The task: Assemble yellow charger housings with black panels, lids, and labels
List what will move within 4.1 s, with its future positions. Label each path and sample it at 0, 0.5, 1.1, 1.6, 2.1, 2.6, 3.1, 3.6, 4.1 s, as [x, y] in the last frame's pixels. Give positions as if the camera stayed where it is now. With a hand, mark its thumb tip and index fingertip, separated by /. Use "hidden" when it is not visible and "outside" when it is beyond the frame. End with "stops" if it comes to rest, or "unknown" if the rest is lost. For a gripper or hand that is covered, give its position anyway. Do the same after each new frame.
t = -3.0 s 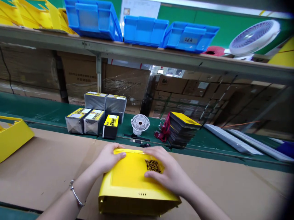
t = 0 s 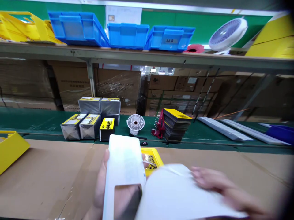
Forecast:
yellow charger housing: [152, 164] [152, 164] [152, 164] [136, 179] [136, 178] [137, 179] [135, 179] [133, 178] [134, 181]
printed label with window: [124, 177] [118, 171] [127, 177] [135, 162] [138, 163] [138, 163] [136, 164] [132, 163] [134, 167]
left hand: [111, 149]/[140, 150] [102, 146]/[130, 144] [111, 161]/[129, 143] [129, 185]/[131, 154] [134, 188]/[133, 157] [132, 188]/[132, 159] [118, 181]/[120, 151] [134, 177]/[130, 148] [104, 208]/[103, 170]

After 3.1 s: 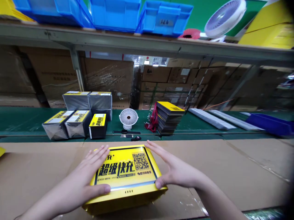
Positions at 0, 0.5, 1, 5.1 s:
left hand: [106, 186]/[109, 151] [124, 180]/[121, 147] [91, 218]/[91, 172] [131, 202]/[130, 165]
right hand: [156, 187]/[146, 145] [119, 178]/[116, 150] [151, 192]/[146, 176] unknown

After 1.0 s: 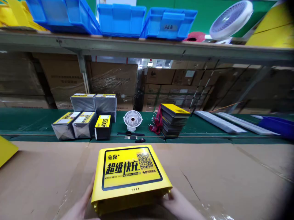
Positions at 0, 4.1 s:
left hand: [99, 215]/[98, 172] [138, 201]/[136, 165]

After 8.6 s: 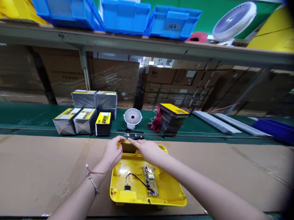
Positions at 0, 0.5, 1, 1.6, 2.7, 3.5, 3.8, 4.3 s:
yellow charger housing: [145, 176] [146, 183] [147, 184] [150, 184] [133, 163] stops
yellow and black QR panel: [131, 148] [127, 155] [131, 154] [134, 152] [133, 157] [132, 156] stops
printed label with window: [103, 118] [103, 118] [103, 118] [103, 118] [103, 118] [103, 118] [104, 119] [109, 105]
left hand: [121, 145]/[127, 141] [124, 148]/[122, 151] [124, 152]/[121, 153] [121, 149]/[120, 150] [119, 142]/[117, 140] [111, 126]/[108, 121] [104, 131]/[103, 125] [87, 106]/[85, 102]
right hand: [138, 148]/[130, 139] [127, 153]/[132, 152] [133, 161]/[124, 162] [149, 144]/[149, 147] [144, 146]/[141, 138] [140, 145]/[140, 139] [140, 143]/[140, 140] [145, 137]/[143, 138]

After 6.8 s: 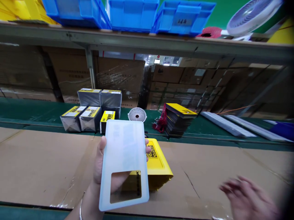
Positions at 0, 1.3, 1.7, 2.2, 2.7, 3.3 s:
printed label with window: [125, 164] [141, 171] [140, 170] [139, 170] [138, 170] [142, 171]
left hand: [105, 134]/[135, 131] [144, 159]/[137, 149] [144, 160]/[136, 147] [142, 158]/[136, 148] [139, 156]/[134, 149] [141, 153]/[138, 150]
right hand: [241, 184]/[229, 176] [146, 181]/[153, 160] [145, 178]/[151, 158] [143, 180]/[151, 160] [141, 182]/[150, 162] [145, 181]/[154, 161]

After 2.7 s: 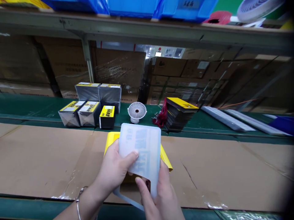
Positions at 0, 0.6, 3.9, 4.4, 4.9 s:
printed label with window: [138, 164] [141, 165] [172, 165] [162, 158] [157, 157]
left hand: [139, 150]/[134, 144] [141, 148]/[138, 144] [175, 158]/[161, 141] [158, 151]/[149, 138] [162, 147]/[150, 137]

